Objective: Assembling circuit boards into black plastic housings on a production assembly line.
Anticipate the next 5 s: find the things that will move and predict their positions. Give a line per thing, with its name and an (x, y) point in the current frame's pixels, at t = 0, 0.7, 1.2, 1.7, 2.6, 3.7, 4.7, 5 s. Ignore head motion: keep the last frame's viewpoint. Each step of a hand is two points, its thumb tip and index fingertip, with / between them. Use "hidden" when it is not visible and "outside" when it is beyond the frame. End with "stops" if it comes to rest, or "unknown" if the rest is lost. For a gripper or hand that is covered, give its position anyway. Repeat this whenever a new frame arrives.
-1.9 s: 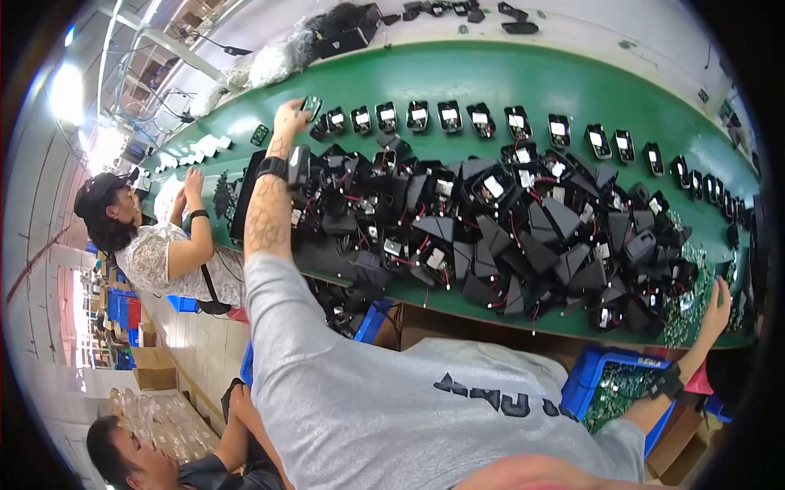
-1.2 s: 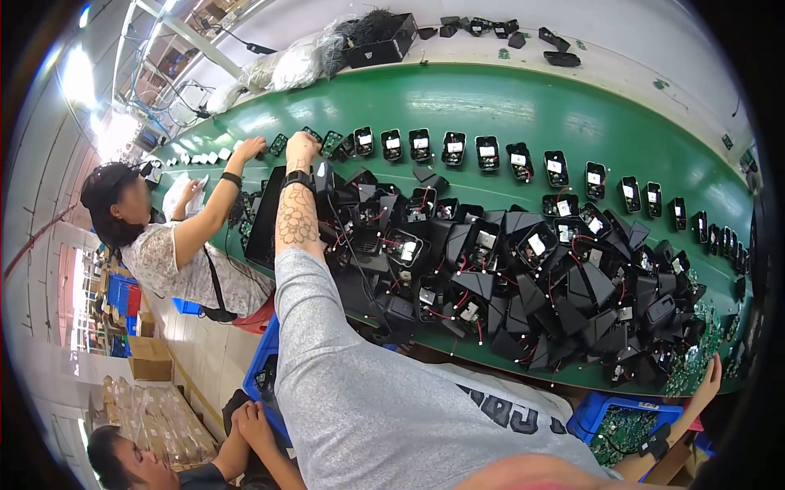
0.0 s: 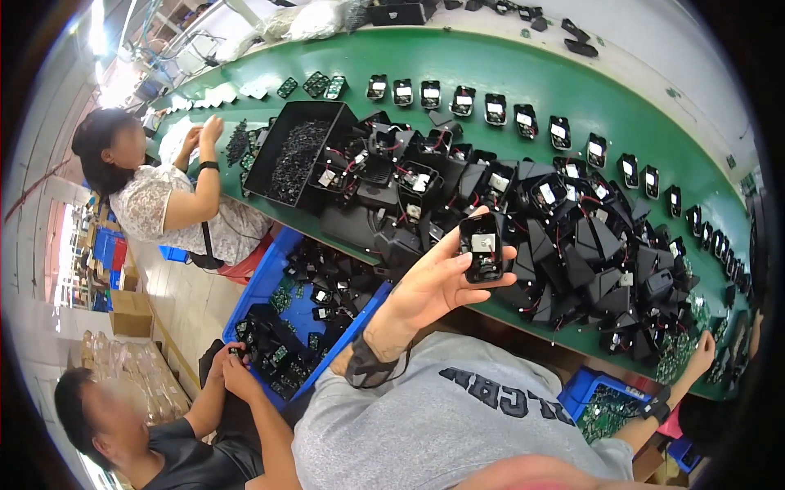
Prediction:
black plastic housing: (482, 247) (605, 299) (593, 301) (601, 302) (592, 320) (585, 310) stops
green circuit board: hidden (620, 309) (604, 317) (593, 317) (586, 318) (573, 311) (576, 317) (576, 319)
left hand: (470, 254)/(486, 217) (587, 332)/(572, 261) (588, 340)/(586, 272) (587, 333)/(591, 275) (585, 340)/(596, 291) (570, 317)/(579, 280) (572, 325)/(582, 288) (572, 328)/(582, 294)
right hand: (706, 334)/(708, 333) (626, 334)/(626, 312) (600, 351)/(615, 307) (584, 348)/(607, 309) (602, 332)/(598, 326) (581, 337)/(602, 309) (584, 335)/(591, 333) (580, 331)/(585, 330)

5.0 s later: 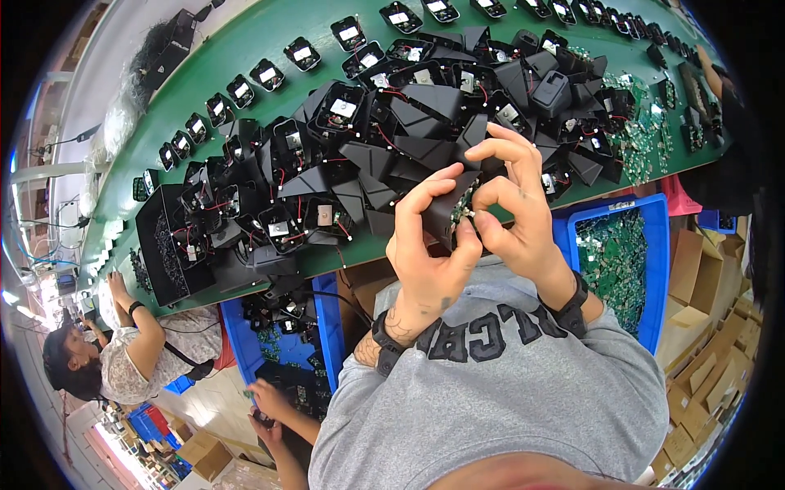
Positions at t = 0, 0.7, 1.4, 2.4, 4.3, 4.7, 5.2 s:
black plastic housing: (449, 211) (453, 210) (438, 217) (428, 215) (157, 187) hidden hidden
green circuit board: (464, 208) (456, 212) (449, 215) (437, 215) (157, 184) hidden hidden
left hand: (469, 219)/(444, 181) (472, 215)/(451, 178) (453, 227)/(438, 187) (443, 226)/(414, 183) (161, 186)/(157, 181) (166, 180)/(159, 182) (158, 178)/(151, 180)
right hand: (481, 216)/(488, 210) (483, 215)/(489, 209) (465, 226)/(472, 214) (456, 218)/(458, 204) (548, 110)/(538, 97) (587, 121)/(579, 112) (586, 107)/(576, 95)

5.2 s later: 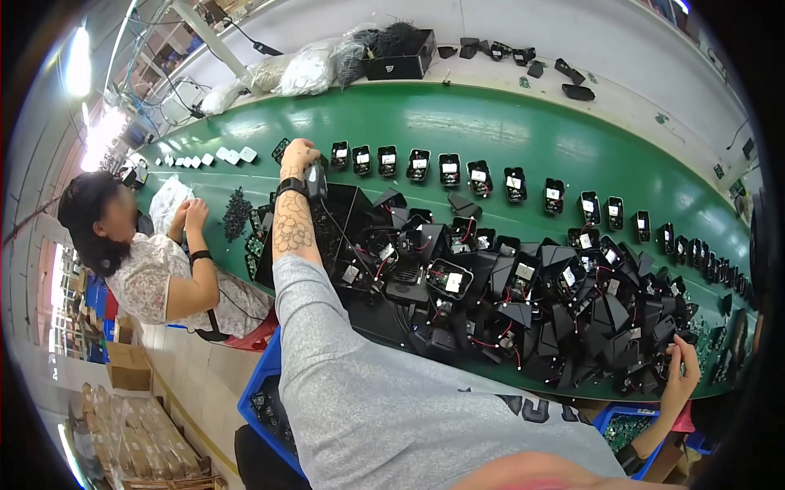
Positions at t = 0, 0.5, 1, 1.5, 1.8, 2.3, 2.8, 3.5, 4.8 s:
black plastic housing: (340, 156) (399, 209) (532, 344) (590, 382) (593, 357) (597, 366) (600, 369) (593, 367) (593, 367)
green circuit board: hidden hidden hidden hidden (705, 371) (623, 378) (621, 371) (598, 368) (596, 367)
left hand: (324, 155)/(314, 149) (284, 124)/(286, 116) (501, 340)/(511, 289) (580, 383)/(584, 333) (589, 367)/(584, 326) (601, 378)/(591, 333) (604, 381)/(596, 337) (596, 375)/(599, 334) (590, 376)/(607, 355)
right hand: (676, 349)/(675, 339) (692, 377)/(693, 369) (682, 363)/(692, 350) (688, 356)/(698, 344) (697, 381)/(715, 352) (619, 413)/(630, 361) (626, 402)/(627, 351) (600, 392)/(613, 366) (601, 377)/(609, 373)

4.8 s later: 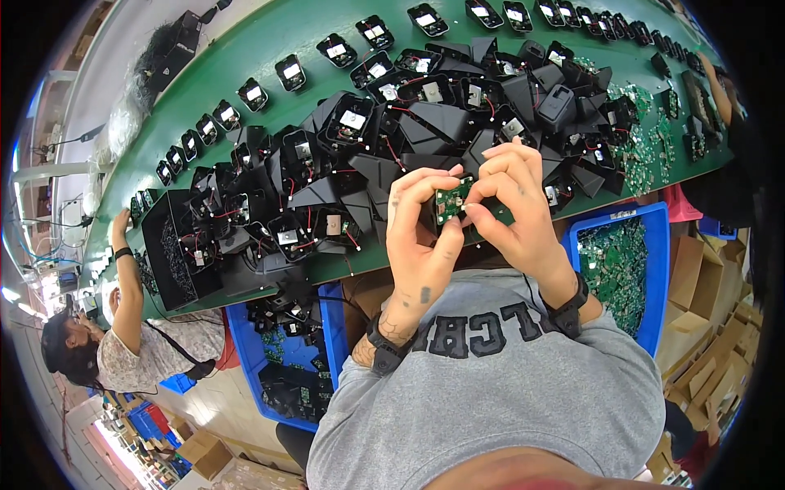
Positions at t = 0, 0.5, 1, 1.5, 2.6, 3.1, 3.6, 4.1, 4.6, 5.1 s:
black plastic housing: (449, 205) (451, 213) (447, 211) (448, 217) (444, 229) (451, 227) (447, 220) (443, 220) (443, 220) (449, 218)
green circuit board: (451, 203) (456, 207) (455, 210) (464, 216) (475, 209) (472, 209) (466, 215) (464, 219) (458, 219) (450, 212)
left hand: (455, 218)/(453, 181) (457, 220)/(450, 184) (454, 227)/(448, 195) (452, 231)/(459, 204) (443, 211)/(446, 193) (451, 237)/(451, 173) (462, 228)/(424, 143) (443, 225)/(402, 156) (445, 218)/(411, 157) (460, 243)/(421, 159)
right hand: (474, 210)/(481, 201) (474, 222)/(479, 212) (471, 213)/(480, 202) (472, 220)/(485, 208) (482, 246)/(472, 185) (475, 244)/(467, 187) (470, 253)/(459, 196) (461, 261)/(461, 200) (463, 251)/(463, 204) (467, 246)/(446, 209)

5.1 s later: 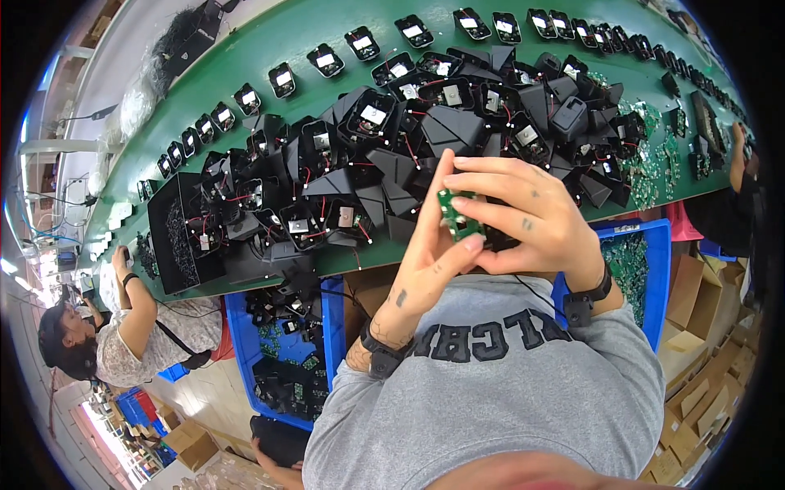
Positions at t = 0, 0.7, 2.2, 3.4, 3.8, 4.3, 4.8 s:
black plastic housing: (464, 217) (462, 209) (145, 182) (144, 192) stops
green circuit board: (461, 214) (465, 208) hidden (144, 191) stops
bunch of black plastic housings: hidden hidden (266, 111) (276, 95) (289, 97) (290, 76) (293, 76)
left hand: (474, 241)/(440, 158) (468, 237)/(432, 161) (140, 187)/(139, 177) (182, 145)/(178, 136) (226, 112)/(220, 112) (270, 90)/(242, 71) (279, 92)/(268, 59)
right hand: (480, 245)/(464, 206) (487, 243)/(465, 191) (689, 194)/(684, 177) (351, 38)/(387, 18) (284, 74)/(325, 53) (266, 81)/(292, 55) (274, 78)/(273, 49)

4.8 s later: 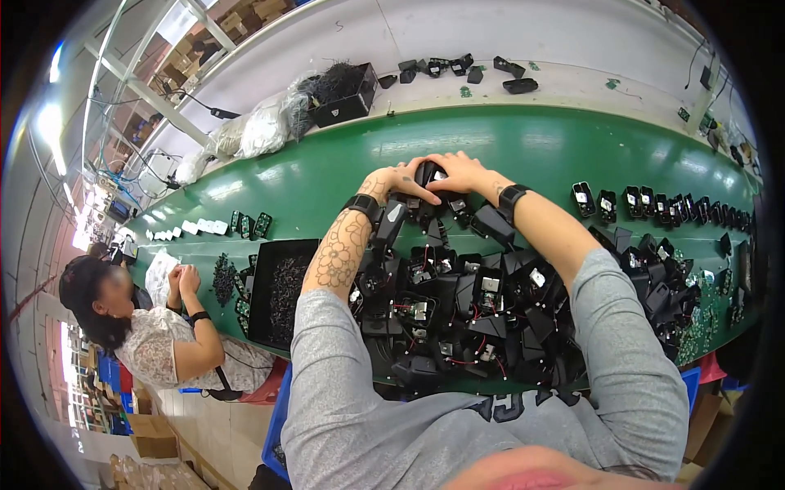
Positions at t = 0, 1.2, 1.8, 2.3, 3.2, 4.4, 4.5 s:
bunch of black plastic housings: (432, 181) (461, 221) (471, 227) (462, 201) (371, 389) hidden hidden
left hand: (439, 203)/(426, 161) (451, 217)/(430, 194) (472, 252)/(464, 209) (457, 204)/(442, 184) (363, 409)/(358, 407) (415, 249)/(395, 224) (451, 198)/(423, 193)
right hand: (432, 185)/(434, 153) (474, 221)/(482, 185) (490, 245)/(483, 197) (483, 210)/(487, 178) (348, 401)/(362, 401) (700, 321)/(695, 306) (702, 339)/(699, 329)

